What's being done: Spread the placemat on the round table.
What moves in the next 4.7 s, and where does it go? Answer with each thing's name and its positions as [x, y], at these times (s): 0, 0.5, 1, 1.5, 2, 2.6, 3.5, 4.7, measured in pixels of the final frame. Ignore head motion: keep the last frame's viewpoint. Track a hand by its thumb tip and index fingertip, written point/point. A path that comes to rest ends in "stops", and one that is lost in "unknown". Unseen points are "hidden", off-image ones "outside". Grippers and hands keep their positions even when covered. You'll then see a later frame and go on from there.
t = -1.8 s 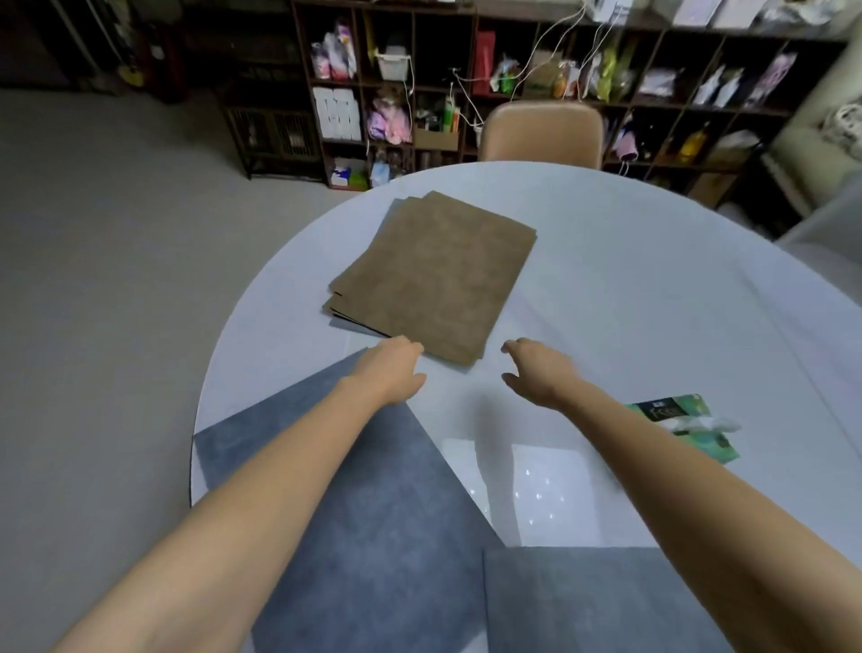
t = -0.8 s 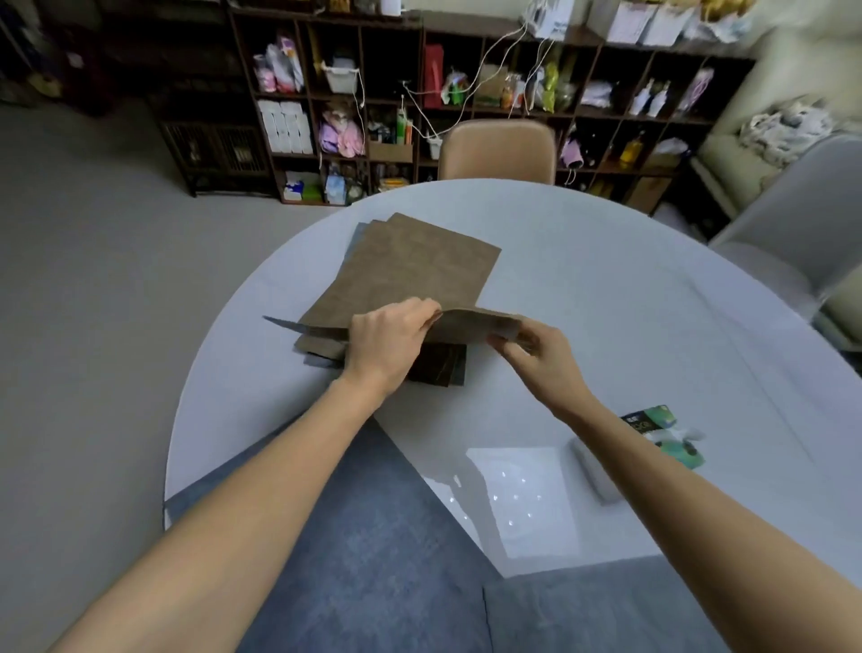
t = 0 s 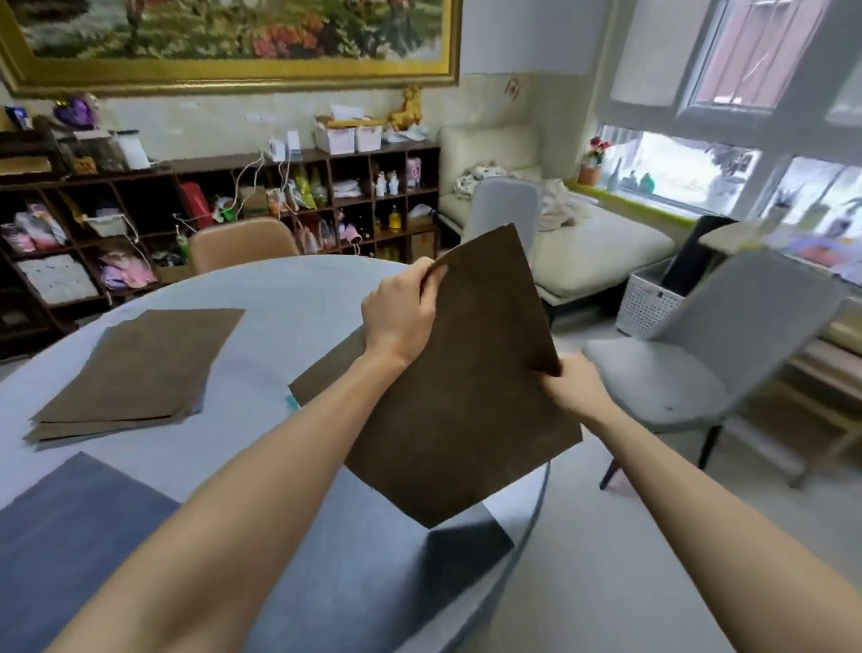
brown placemat: [451, 384] [585, 372] [591, 332] [518, 349] [481, 357] [465, 367] stops
left hand: [439, 264]/[441, 266] [552, 282]/[545, 294] [545, 269]/[537, 276] [473, 337]/[473, 349] [457, 383]/[453, 390] [461, 410]/[442, 419] [500, 361]/[479, 382] [505, 366]/[487, 386]
right hand: [535, 376]/[541, 391] [673, 373]/[664, 372] [655, 290]/[646, 289] [525, 282]/[513, 284] [459, 300]/[449, 306] [424, 327]/[415, 333] [496, 349]/[473, 339] [499, 351]/[476, 340]

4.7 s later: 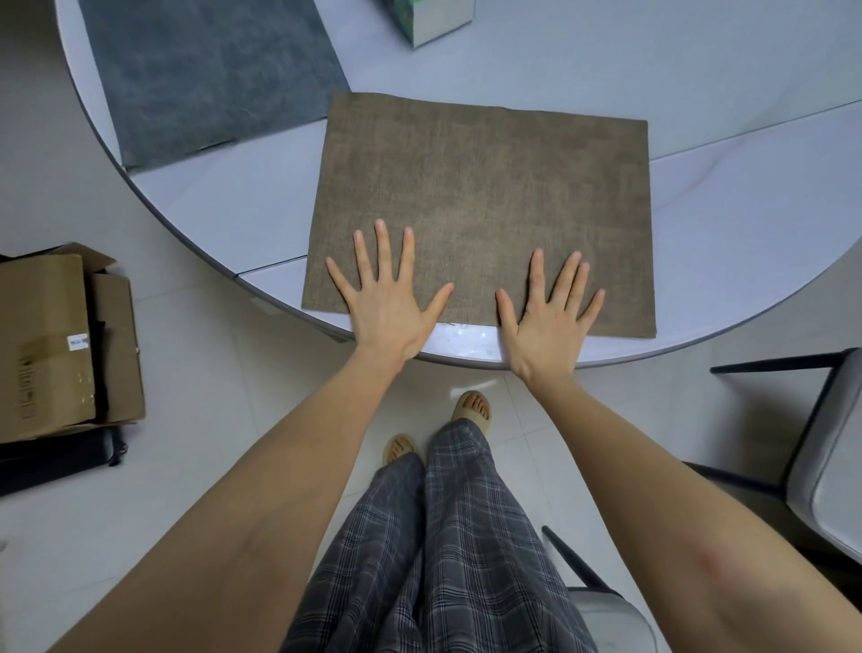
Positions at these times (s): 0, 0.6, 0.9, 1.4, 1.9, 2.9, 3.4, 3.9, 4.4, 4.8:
left hand: [448, 281]/[403, 229] [448, 282]/[403, 230] [449, 283]/[405, 231] [480, 295]/[425, 232] [481, 298]/[427, 233] [492, 207]/[468, 168] [496, 172]/[480, 126] [477, 132]/[489, 106] [376, 130]/[355, 88] [349, 273]/[355, 218]
right hand: [505, 292]/[544, 252] [504, 295]/[545, 259] [509, 304]/[547, 265] [546, 322]/[593, 286] [540, 322]/[571, 279] [588, 227]/[621, 190] [529, 156]/[530, 118] [493, 173]/[516, 137] [456, 194]/[494, 168] [419, 213]/[445, 180]

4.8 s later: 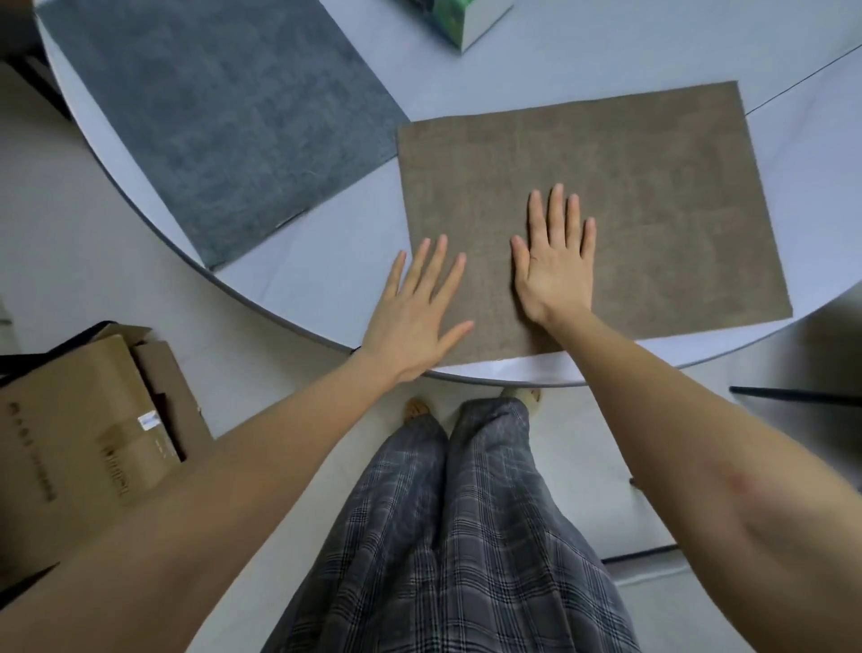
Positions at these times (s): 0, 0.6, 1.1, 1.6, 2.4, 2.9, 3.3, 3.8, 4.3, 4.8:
left hand: [467, 319]/[453, 258] [461, 280]/[451, 257] outside outside outside outside outside outside outside outside
right hand: [520, 238]/[539, 195] [588, 250]/[591, 251] outside outside outside outside outside outside outside outside

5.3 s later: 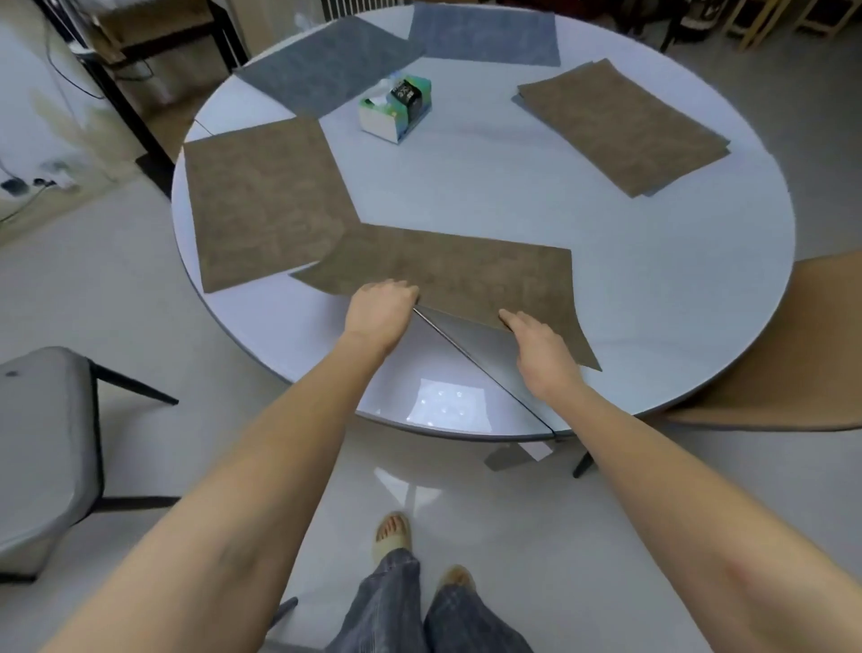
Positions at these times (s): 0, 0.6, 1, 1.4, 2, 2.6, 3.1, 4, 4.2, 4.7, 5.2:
brown placemat: [455, 279] [454, 307] [456, 314] [457, 313] [457, 317] stops
left hand: [399, 301]/[406, 302] [386, 375]/[407, 342] [414, 394]/[400, 352] [415, 396]/[396, 351] [414, 396]/[396, 356] [414, 396]/[396, 357] [378, 380]/[352, 342] [407, 362]/[358, 339] [479, 339]/[463, 303] [484, 344]/[472, 306] [464, 325]/[472, 305]
right hand: [538, 347]/[506, 305] [529, 406]/[518, 378] [523, 418]/[516, 377] [524, 414]/[515, 379] [525, 421]/[519, 391] [516, 422]/[519, 397] [408, 382]/[421, 345] [483, 376]/[499, 345] [485, 377]/[500, 345] [545, 343]/[569, 317] [562, 302]/[582, 281]

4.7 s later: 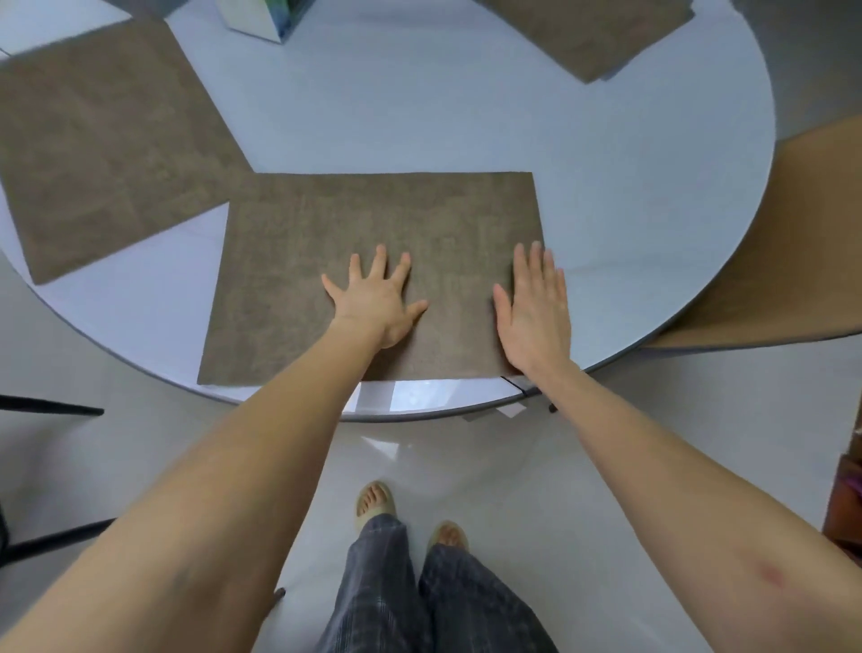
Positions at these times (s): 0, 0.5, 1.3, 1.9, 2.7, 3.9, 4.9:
left hand: [426, 296]/[406, 249] [398, 276]/[406, 248] [394, 212]/[402, 180] [274, 224]/[254, 189] [316, 317]/[292, 275] [469, 30]/[462, 29] [580, 142]/[550, 118]
right hand: [502, 284]/[527, 246] [517, 228]/[538, 198] [418, 217]/[447, 193] [319, 241]/[338, 203] [335, 289]/[338, 249] [613, 39]/[614, 62] [568, 75]/[575, 36]

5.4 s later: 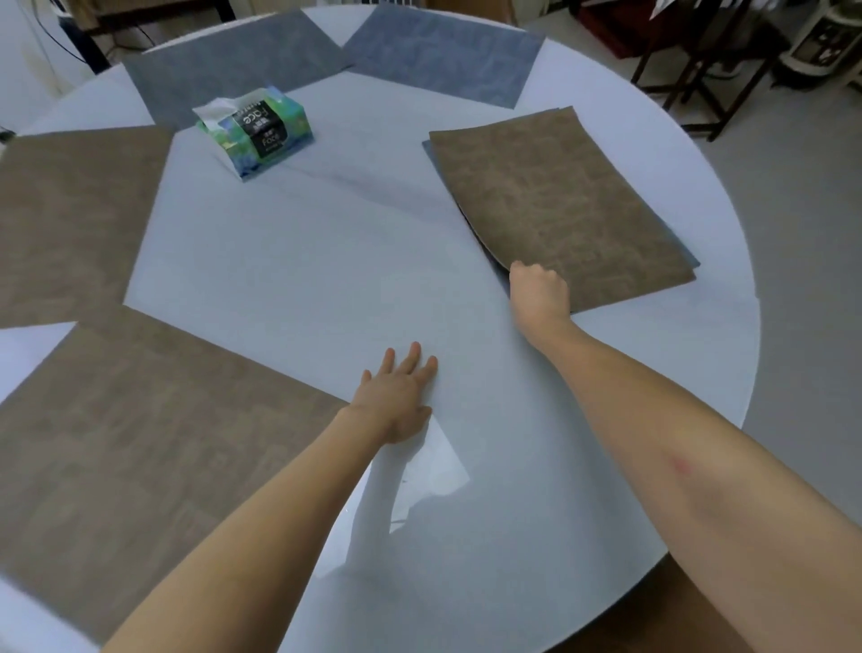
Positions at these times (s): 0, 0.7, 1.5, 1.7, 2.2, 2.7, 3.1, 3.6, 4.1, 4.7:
brown placemat: [556, 209] [498, 331] [533, 315] [488, 236] [470, 385] [481, 399] [477, 401] [508, 411] [513, 414] [528, 420]
left hand: [427, 403]/[431, 352] [432, 341]/[420, 336] [479, 391]/[485, 365] [471, 275]/[474, 228] [482, 527]/[490, 490] [562, 535]/[507, 478] [575, 516]/[509, 474] [604, 529]/[541, 484] [610, 536]/[548, 489] [465, 634]/[433, 638]
right hand: [537, 281]/[526, 277] [712, 298]/[678, 281] [757, 263]/[673, 272] [759, 188]/[703, 103] [654, 422]/[597, 392] [647, 435]/[610, 418] [650, 434]/[619, 428] [699, 449]/[664, 451] [706, 456]/[668, 454] [595, 536]/[579, 500]

